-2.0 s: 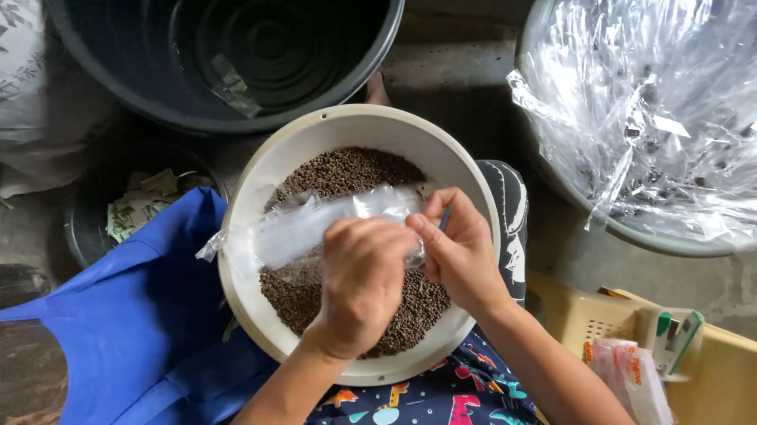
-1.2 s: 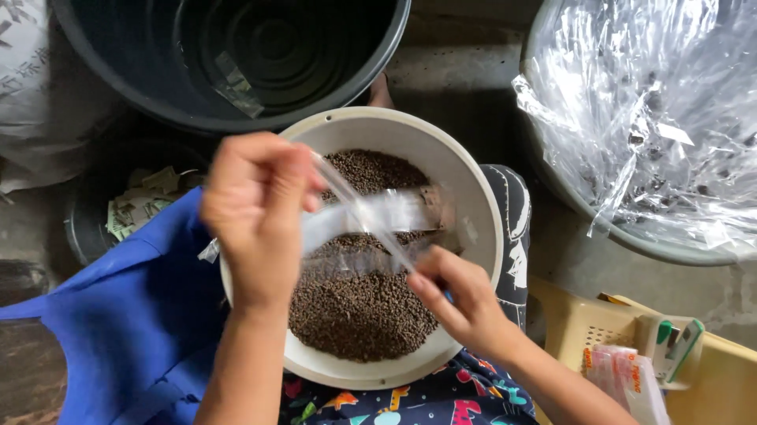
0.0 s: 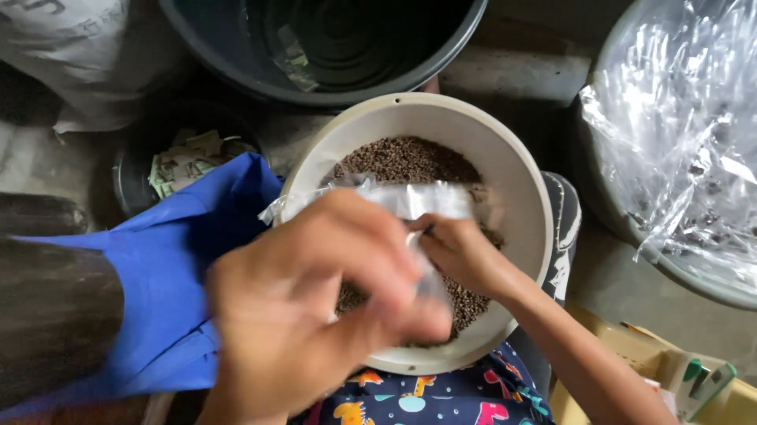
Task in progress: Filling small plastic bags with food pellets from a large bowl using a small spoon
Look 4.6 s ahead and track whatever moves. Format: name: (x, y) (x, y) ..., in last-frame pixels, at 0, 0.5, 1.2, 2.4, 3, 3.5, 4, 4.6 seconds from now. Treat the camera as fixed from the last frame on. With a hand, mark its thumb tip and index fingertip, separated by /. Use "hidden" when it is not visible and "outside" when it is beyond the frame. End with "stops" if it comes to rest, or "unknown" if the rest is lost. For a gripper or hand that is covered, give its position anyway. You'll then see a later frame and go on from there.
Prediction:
small blue spoon: (426, 230) (489, 241) hidden (513, 240) (495, 252) (482, 261) (448, 232) hidden
small clear plastic bag: (426, 272) (411, 301) (509, 232) (457, 238) hidden hidden hidden hidden
small clear plastic bag: hidden hidden hidden hidden hidden (461, 230) (399, 274) (457, 231)
left hand: (440, 332)/(393, 301) (449, 311)/(436, 290) (485, 283)/(485, 276) (454, 264)/(469, 238) (500, 198)/(504, 215) (508, 224)/(511, 222) (440, 296)/(392, 264) (513, 250)/(491, 195)
right hand: (424, 246)/(410, 237) (503, 209)/(485, 235) (523, 236)/(528, 235) (477, 236)/(477, 240) (674, 195)/(684, 201) (517, 234)/(500, 199) (444, 233)/(442, 247) (542, 224)/(542, 215)

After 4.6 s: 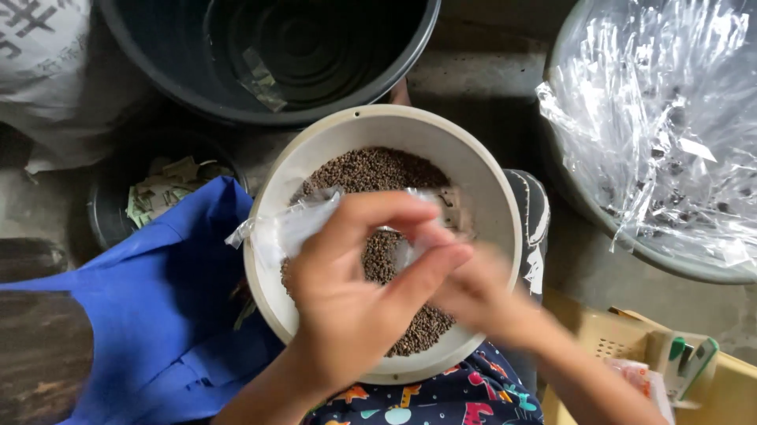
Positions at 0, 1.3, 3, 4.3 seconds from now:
small clear plastic bag: (414, 242) (445, 250) hidden hidden
left hand: (462, 258)/(430, 207) (440, 249)/(454, 253) (442, 238)/(447, 239) (272, 213)/(265, 207)
right hand: (501, 227)/(500, 218) (455, 230)/(472, 233) (627, 209)/(661, 169) (648, 184)/(640, 180)

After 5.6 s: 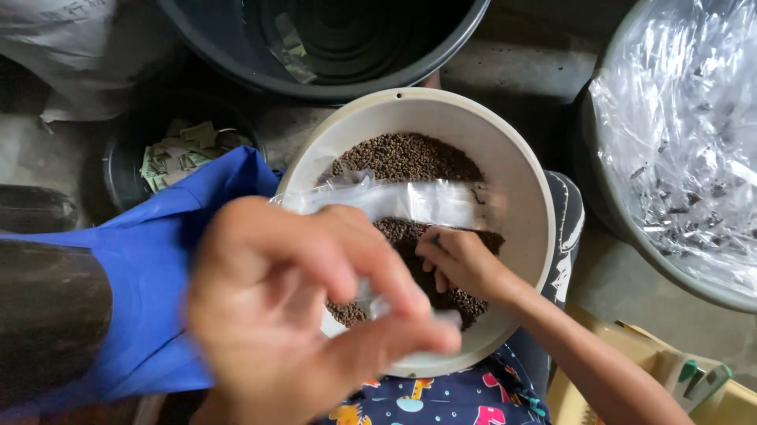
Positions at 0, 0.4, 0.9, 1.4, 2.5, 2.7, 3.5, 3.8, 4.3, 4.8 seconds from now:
small blue spoon: (433, 241) (499, 256) (476, 295) (456, 330) (518, 283) hidden hidden hidden (580, 218) (538, 260)
small clear plastic bag: (396, 309) (421, 288) (489, 273) (421, 234) (436, 190) (497, 169) hidden hidden hidden hidden
small clear plastic bag: hidden hidden hidden hidden hidden hidden (468, 206) (457, 301) (481, 265) (512, 230)
left hand: (449, 342)/(357, 290) (479, 304)/(464, 264) (520, 296)/(505, 231) (422, 219)/(436, 196) (430, 137)/(426, 133) (479, 132)/(470, 94) (528, 256)/(537, 243) (458, 316)/(399, 274) (483, 279)/(472, 251) (501, 288)/(496, 259)
right hand: (428, 247)/(425, 255) (525, 234)/(501, 249) (473, 296)/(460, 265) (456, 302)/(441, 300) (486, 264)/(479, 265) (579, 234)/(581, 236) (476, 235)/(460, 202) (424, 255)/(425, 260) (599, 210)/(570, 218) (521, 241)/(513, 241)

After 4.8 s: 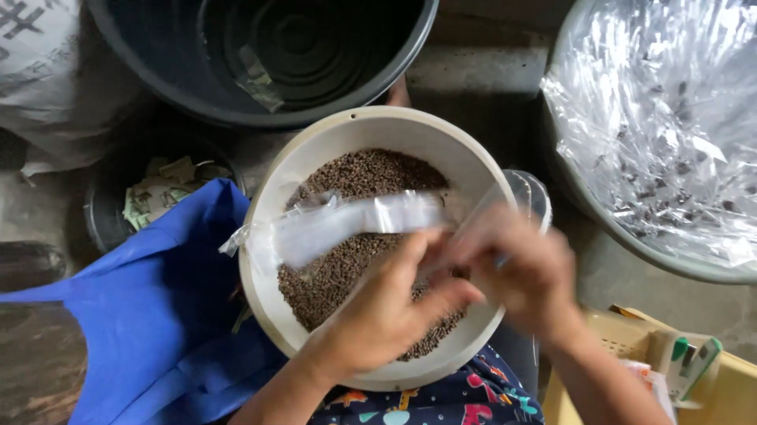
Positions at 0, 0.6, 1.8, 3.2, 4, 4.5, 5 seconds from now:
small blue spoon: (499, 260) (470, 220) hidden (513, 229) (462, 309) (452, 229) (482, 238)
small clear plastic bag: (464, 234) (451, 208) (557, 90) hidden hidden hidden hidden
small clear plastic bag: hidden hidden hidden (431, 282) (398, 239) (419, 245) (428, 230)
left hand: (458, 292)/(453, 263) (426, 246)/(444, 240) (449, 204)/(449, 208) (446, 294)/(433, 259) (380, 215)/(391, 207) (416, 238)/(416, 230) (442, 252)/(444, 248)
right hand: (482, 242)/(473, 244) (450, 231)/(443, 235) (632, 178)/(641, 186) (519, 224)/(501, 229) (443, 289)/(431, 282) (424, 240)/(430, 240) (441, 236)/(440, 220)

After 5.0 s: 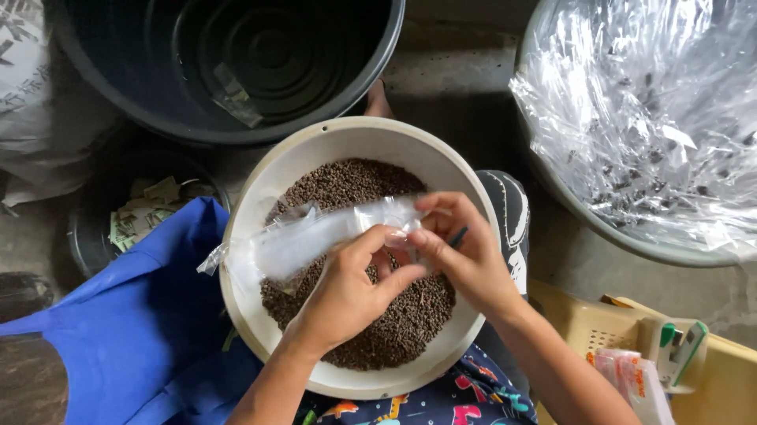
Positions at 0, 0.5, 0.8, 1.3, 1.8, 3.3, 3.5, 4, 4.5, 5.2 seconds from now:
small blue spoon: (457, 238) (586, 188) (649, 164) (421, 238) (359, 292) (410, 340) (422, 310) (448, 241) (445, 291) (482, 227)
small clear plastic bag: hidden hidden (391, 221) (374, 235) (384, 305) (357, 275) (398, 263) (400, 259) (332, 208) hidden
left hand: (416, 255)/(418, 251) (428, 180)/(426, 188) (433, 227)/(443, 225) (414, 234)/(412, 231) (397, 329)/(367, 317) (337, 231)/(341, 212) (382, 263)/(395, 256) (388, 275)/(379, 263) (268, 155)/(267, 150) (399, 188)/(403, 182)
right hand: (416, 239)/(415, 223) (588, 183)/(585, 186) (632, 157)/(623, 153) (419, 229)/(415, 225) (379, 283)/(371, 251) (410, 318)/(382, 321) (410, 245)/(399, 236) (416, 262)/(410, 275) (427, 284)/(419, 281) (510, 193)/(485, 194)

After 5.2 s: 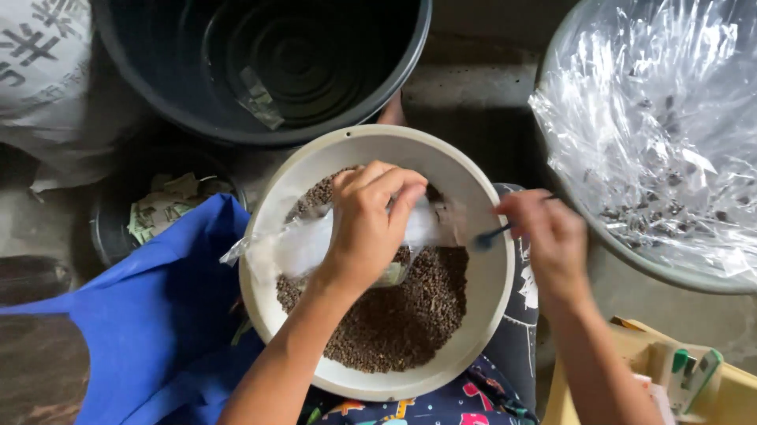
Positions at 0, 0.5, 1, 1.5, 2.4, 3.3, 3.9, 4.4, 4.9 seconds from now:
small blue spoon: (497, 231) (412, 251) (385, 270) (445, 266) (418, 353) (451, 260) (645, 184) (432, 254) (420, 238)
small clear plastic bag: (408, 242) (366, 277) (335, 387) (381, 303) (374, 278) (400, 275) (494, 229) (572, 191) (572, 191)
small clear plastic bag: hidden hidden hidden hidden hidden hidden hidden (417, 229) (361, 252)
left hand: (419, 189)/(424, 183) (390, 253)/(386, 236) (372, 382)/(280, 345) (425, 310)/(402, 277) (362, 230)/(369, 209) (414, 279)/(412, 265) (412, 174)/(394, 170) (432, 212)/(438, 194) (389, 249)/(395, 219)
right hand: (527, 199)/(501, 200) (397, 260)/(387, 247) (389, 281)/(383, 281) (460, 250)/(447, 258) (435, 334)/(390, 330) (415, 276)/(418, 257) (624, 181)/(628, 180) (450, 231)/(433, 208) (406, 253)/(398, 244)

